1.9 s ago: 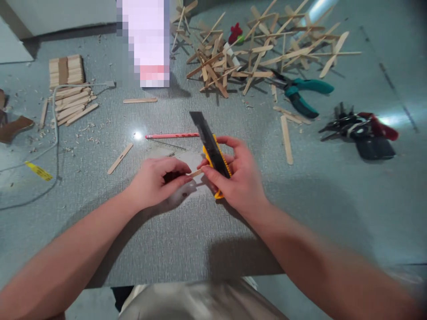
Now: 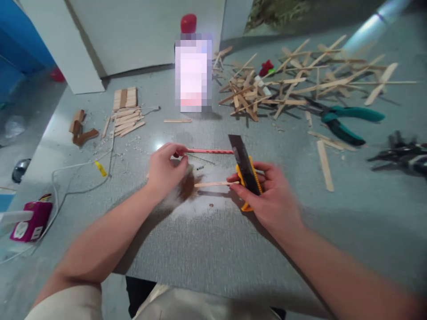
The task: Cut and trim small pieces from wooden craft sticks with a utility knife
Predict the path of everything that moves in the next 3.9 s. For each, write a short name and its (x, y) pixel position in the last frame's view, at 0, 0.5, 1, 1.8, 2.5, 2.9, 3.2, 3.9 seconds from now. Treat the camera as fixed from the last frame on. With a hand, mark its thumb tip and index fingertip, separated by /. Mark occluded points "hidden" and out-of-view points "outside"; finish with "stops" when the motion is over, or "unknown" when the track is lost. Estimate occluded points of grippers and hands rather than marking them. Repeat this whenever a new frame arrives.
yellow and black utility knife: (246, 171) (238, 171) (232, 177) (229, 180) (227, 182) (229, 179) stops
wooden craft stick: (213, 184) (210, 183) (223, 188) hidden hidden hidden (222, 189) (220, 192)
left hand: (180, 158)/(185, 154) (170, 148)/(165, 137) (222, 206)/(227, 206) (219, 200)/(221, 198) (215, 199)/(215, 199) (216, 199)/(213, 197) (215, 200)/(211, 196) (220, 199)/(214, 194)
right hand: (228, 183)/(244, 169) (223, 184)/(237, 168) (217, 196)/(233, 173) (216, 199)/(228, 176) (219, 201)/(224, 180) (218, 199)/(228, 178) (218, 197)/(230, 176) (220, 194)/(231, 177)

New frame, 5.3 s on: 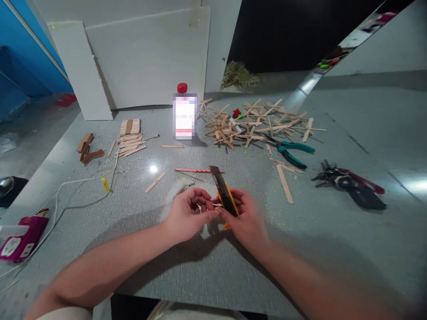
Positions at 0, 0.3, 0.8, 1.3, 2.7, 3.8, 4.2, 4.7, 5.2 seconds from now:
yellow and black utility knife: (224, 195) (228, 190) (223, 193) (225, 193) (222, 212) (221, 213) (218, 211) (215, 205) (213, 204)
wooden craft stick: (214, 205) (213, 200) (211, 203) (202, 196) (202, 192) stops
left hand: (219, 211)/(208, 201) (202, 193)/(203, 190) (207, 206)/(210, 207) (194, 199)/(195, 203) (195, 199)/(198, 200) (194, 201)/(195, 201) (194, 201)/(194, 202) (193, 199)/(194, 202) (189, 199)/(191, 200)
right hand: (216, 206)/(224, 194) (217, 202)/(227, 190) (214, 203)/(221, 191) (219, 199)/(223, 190) (227, 221)/(216, 202) (225, 222)/(215, 202) (227, 225)/(215, 202) (224, 220)/(214, 206) (221, 218)/(214, 204)

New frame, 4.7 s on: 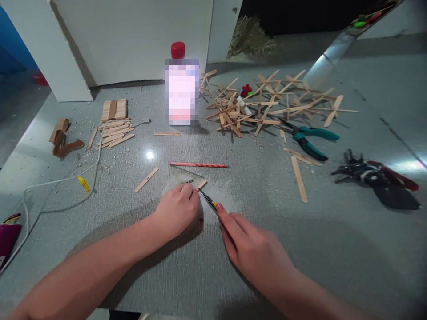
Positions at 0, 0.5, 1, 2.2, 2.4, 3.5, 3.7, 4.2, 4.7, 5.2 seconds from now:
yellow and black utility knife: (215, 207) (214, 207) (214, 206) (213, 205) (212, 204) (210, 201) (215, 207) (213, 202) (223, 210) (219, 212)
right hand: (226, 226)/(214, 208) (223, 224)/(214, 206) (223, 225)/(215, 206) (222, 224)/(211, 205) (220, 221)/(210, 203) (220, 219)/(209, 201) (223, 224)/(213, 205) (221, 219)/(210, 202) (226, 218)/(216, 201) (225, 221)/(214, 203)

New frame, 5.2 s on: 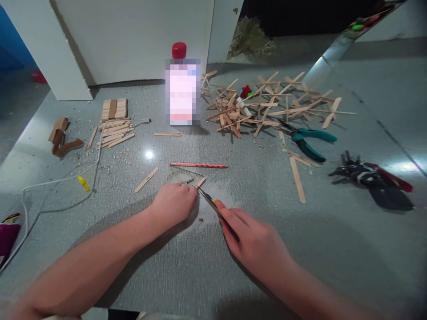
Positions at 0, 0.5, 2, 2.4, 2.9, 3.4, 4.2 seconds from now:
yellow and black utility knife: (219, 212) (217, 207) (232, 190) (229, 193) (242, 185) (244, 184) (242, 208)
wooden craft stick: (199, 184) (200, 183) (219, 207) (217, 215) (216, 209) (216, 208) (211, 222)
left hand: (187, 198)/(186, 201) (186, 197)/(186, 200) (212, 215)/(196, 221) (211, 220)/(197, 226) (199, 197)/(195, 188) (184, 180)/(178, 174) (200, 226)/(200, 218)
right hand: (225, 221)/(214, 203) (224, 220)/(213, 203) (227, 200)/(229, 182) (225, 208)/(228, 186) (231, 198)/(238, 180) (230, 200)/(239, 179) (225, 231)/(231, 212)

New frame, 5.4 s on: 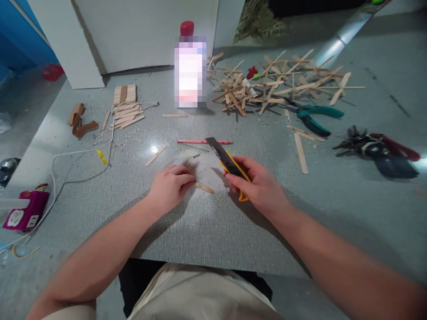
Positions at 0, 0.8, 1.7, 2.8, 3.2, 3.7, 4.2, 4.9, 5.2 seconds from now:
yellow and black utility knife: (230, 165) (227, 174) (259, 159) (255, 198) (287, 197) (266, 219) (244, 224) (238, 225) (238, 226)
wooden craft stick: (202, 187) (201, 192) (200, 189) (203, 191) (199, 201) (203, 199) stops
left hand: (194, 181)/(196, 183) (192, 189)/(194, 192) (188, 189)/(192, 192) (194, 195)/(196, 197) (197, 195)/(204, 192) (189, 186)/(198, 186) (192, 192)/(197, 189) (191, 195)/(196, 190) (192, 196)/(196, 190)
right hand: (223, 176)/(225, 165) (226, 184)/(225, 173) (261, 171)/(256, 157) (237, 194)/(235, 185) (252, 187)/(268, 163) (230, 201)/(225, 193) (219, 208)/(210, 201) (216, 208)/(207, 203) (217, 211)/(207, 205)

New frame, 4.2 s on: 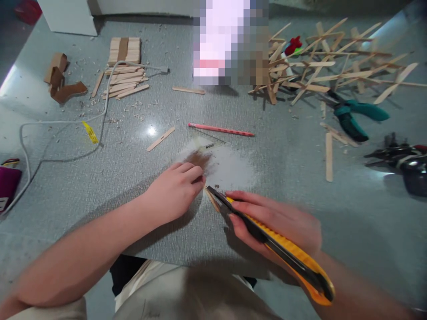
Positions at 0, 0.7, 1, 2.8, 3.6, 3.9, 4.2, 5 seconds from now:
yellow and black utility knife: (270, 241) (264, 242) (261, 242) (261, 207) (319, 215) (315, 221) (284, 220) (263, 217)
wooden craft stick: (211, 197) (211, 198) (211, 198) (210, 198) (202, 172) (202, 170) (208, 179) (208, 180)
left hand: (199, 188)/(204, 184) (197, 191)/(203, 185) (198, 191)/(203, 185) (197, 193)/(194, 198) (192, 178)/(202, 175) (190, 172)/(197, 167) (191, 181)/(204, 172) (191, 185)/(202, 171)
right hand: (234, 212)/(227, 206) (231, 213)/(223, 208) (230, 216)/(223, 210) (221, 198)/(222, 200) (263, 188)/(265, 184) (258, 195)/(262, 189) (241, 200)/(240, 195) (229, 199)/(223, 194)

